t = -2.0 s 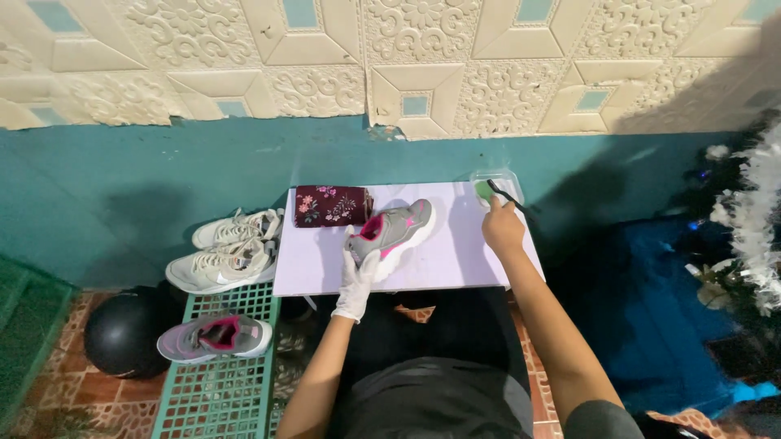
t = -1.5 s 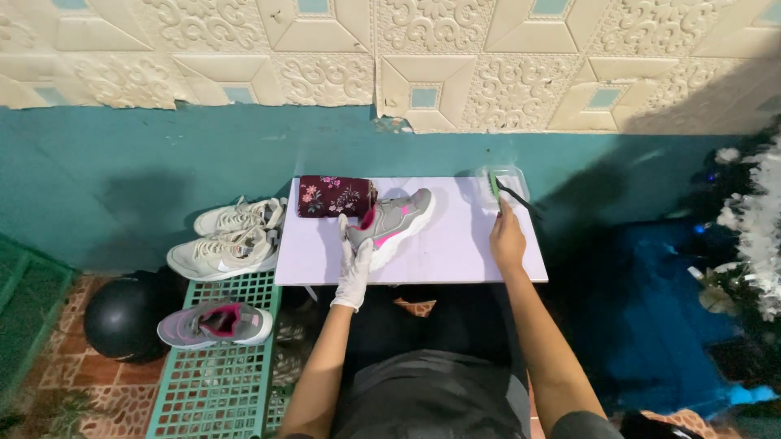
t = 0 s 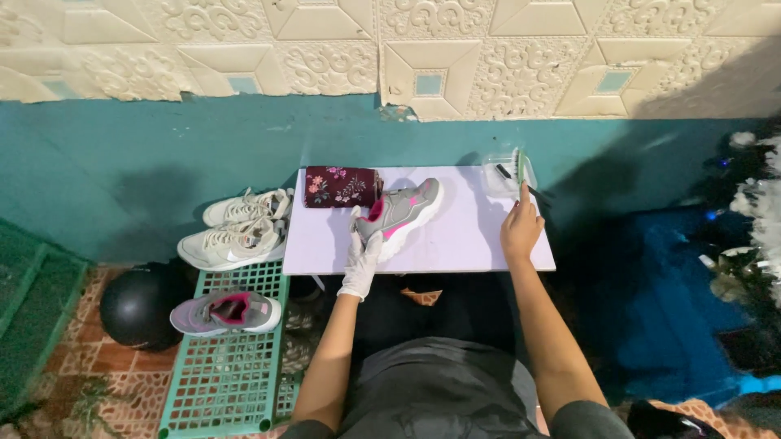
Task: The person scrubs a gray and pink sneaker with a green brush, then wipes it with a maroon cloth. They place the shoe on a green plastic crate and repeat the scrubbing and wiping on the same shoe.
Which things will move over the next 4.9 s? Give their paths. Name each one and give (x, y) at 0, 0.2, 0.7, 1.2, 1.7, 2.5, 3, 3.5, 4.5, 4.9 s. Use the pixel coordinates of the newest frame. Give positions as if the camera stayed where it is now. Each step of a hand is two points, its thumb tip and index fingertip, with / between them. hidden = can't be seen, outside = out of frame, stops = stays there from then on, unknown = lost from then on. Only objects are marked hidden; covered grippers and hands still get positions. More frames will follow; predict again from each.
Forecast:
green brush: (521, 173) (511, 178) (506, 177) (504, 180) (503, 183) hidden hidden hidden (408, 249) (414, 246)
left hand: (384, 219)/(356, 206) (380, 218)/(347, 202) (378, 236)/(359, 211) (380, 237)/(373, 215) (405, 251)/(370, 212) (402, 253)/(367, 212) (404, 258)/(370, 216) (404, 256)/(370, 216) (410, 254)/(361, 207) (409, 256)/(363, 207)

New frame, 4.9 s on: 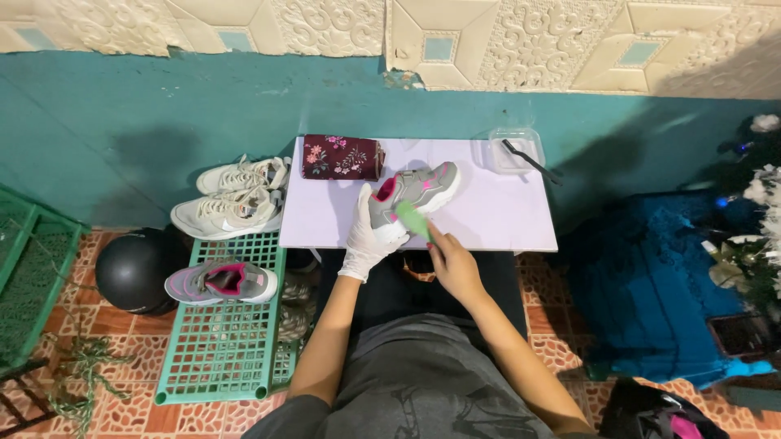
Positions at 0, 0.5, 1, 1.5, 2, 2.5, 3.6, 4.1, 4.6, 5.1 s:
gray and pink sneaker: (414, 194) (414, 194) (414, 196) (417, 197) (424, 203) stops
green brush: (416, 224) (415, 228) (416, 228) (411, 224) (405, 235) (434, 205) (455, 203) (458, 204) (441, 218) (428, 235)
left hand: (410, 235)/(364, 181) (407, 235)/(365, 183) (405, 239)/(361, 185) (405, 240)/(372, 182) (401, 252)/(366, 182) (391, 196)/(411, 209) (410, 239)/(390, 204) (410, 233)/(385, 203) (403, 221)/(373, 204) (411, 228)/(379, 207)
right hand: (434, 248)/(428, 225) (432, 256)/(429, 232) (435, 252)/(431, 232) (436, 247)/(425, 228) (430, 251)/(418, 233) (446, 239)/(440, 211) (471, 234)/(465, 210) (471, 234)/(464, 213) (455, 245)/(450, 219) (449, 255)/(442, 233)

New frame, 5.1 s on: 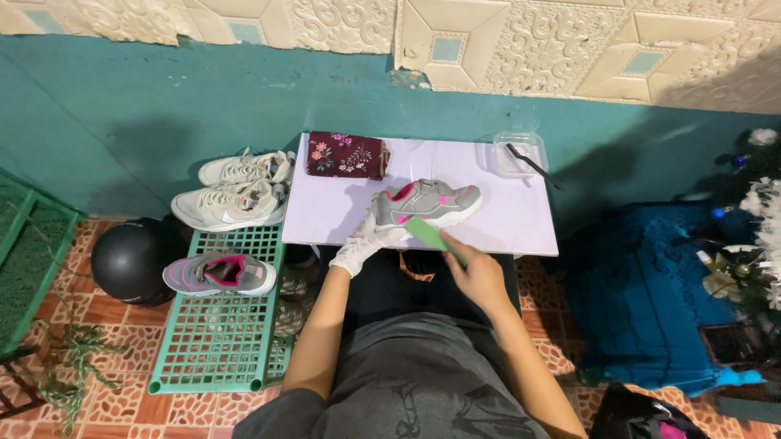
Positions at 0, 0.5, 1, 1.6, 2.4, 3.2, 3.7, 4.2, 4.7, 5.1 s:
green brush: (430, 235) (436, 224) (455, 215) (460, 214) (471, 211) (453, 213) (459, 204) (489, 205) (492, 209) (475, 216)
left hand: (413, 228)/(381, 206) (409, 217)/(376, 202) (408, 218)/(376, 201) (400, 234)/(390, 206) (411, 218)/(378, 200) (410, 225)/(383, 202) (420, 226)/(389, 198) (405, 237)/(378, 211) (413, 219)/(382, 204) (397, 223)/(374, 211)
right hand: (450, 256)/(444, 234) (458, 247)/(457, 226) (471, 245)/(468, 221) (474, 243)/(475, 217) (487, 240)/(488, 215) (473, 238)/(471, 214) (478, 228)/(474, 207) (499, 229)/(497, 208) (501, 235)/(500, 211) (492, 238)/(490, 214)

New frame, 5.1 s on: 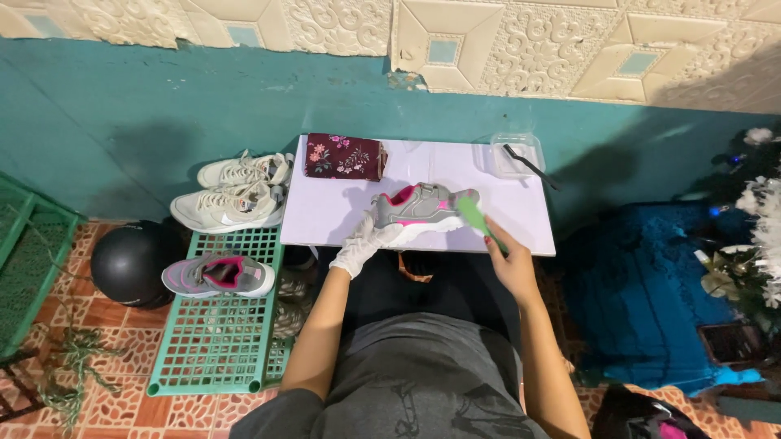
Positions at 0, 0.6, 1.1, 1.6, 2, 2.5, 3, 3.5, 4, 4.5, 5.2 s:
gray and pink sneaker: (422, 209) (422, 207) (423, 205) (424, 218) (432, 229) (433, 231) (432, 233) (430, 230) stops
green brush: (472, 216) (437, 220) (429, 227) (479, 212) (483, 223) (488, 226) (470, 217) (469, 217) (490, 213) stops
left hand: (394, 224)/(372, 212) (397, 226)/(376, 208) (385, 233)/(387, 211) (404, 234)/(378, 212) (418, 255)/(404, 217) (423, 257)/(394, 222) (419, 253)/(397, 217) (415, 262)/(388, 230) (422, 258)/(392, 224) (420, 253)/(391, 224) (412, 252)/(385, 227)
right hand: (489, 238)/(487, 214) (451, 243)/(448, 220) (445, 248)/(443, 224) (497, 238)/(495, 218) (498, 240)/(498, 225) (503, 246)/(502, 229) (482, 240)/(482, 223) (480, 241)/(480, 224) (502, 220)/(501, 219) (501, 221)/(499, 220) (490, 251)/(497, 223)

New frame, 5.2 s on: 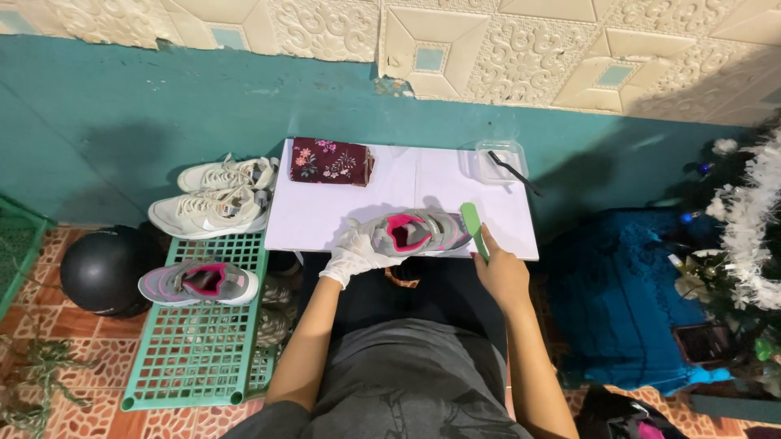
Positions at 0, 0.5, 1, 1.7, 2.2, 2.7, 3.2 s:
green brush: (472, 223) (468, 231) (452, 219) (447, 226) (437, 224) (440, 224) (452, 238)
right hand: (476, 258)/(483, 230) (470, 268)/(479, 234) (460, 246)/(463, 226) (464, 248)/(460, 235) (455, 242)/(448, 230) (463, 256)/(453, 232) (461, 280)/(460, 248)

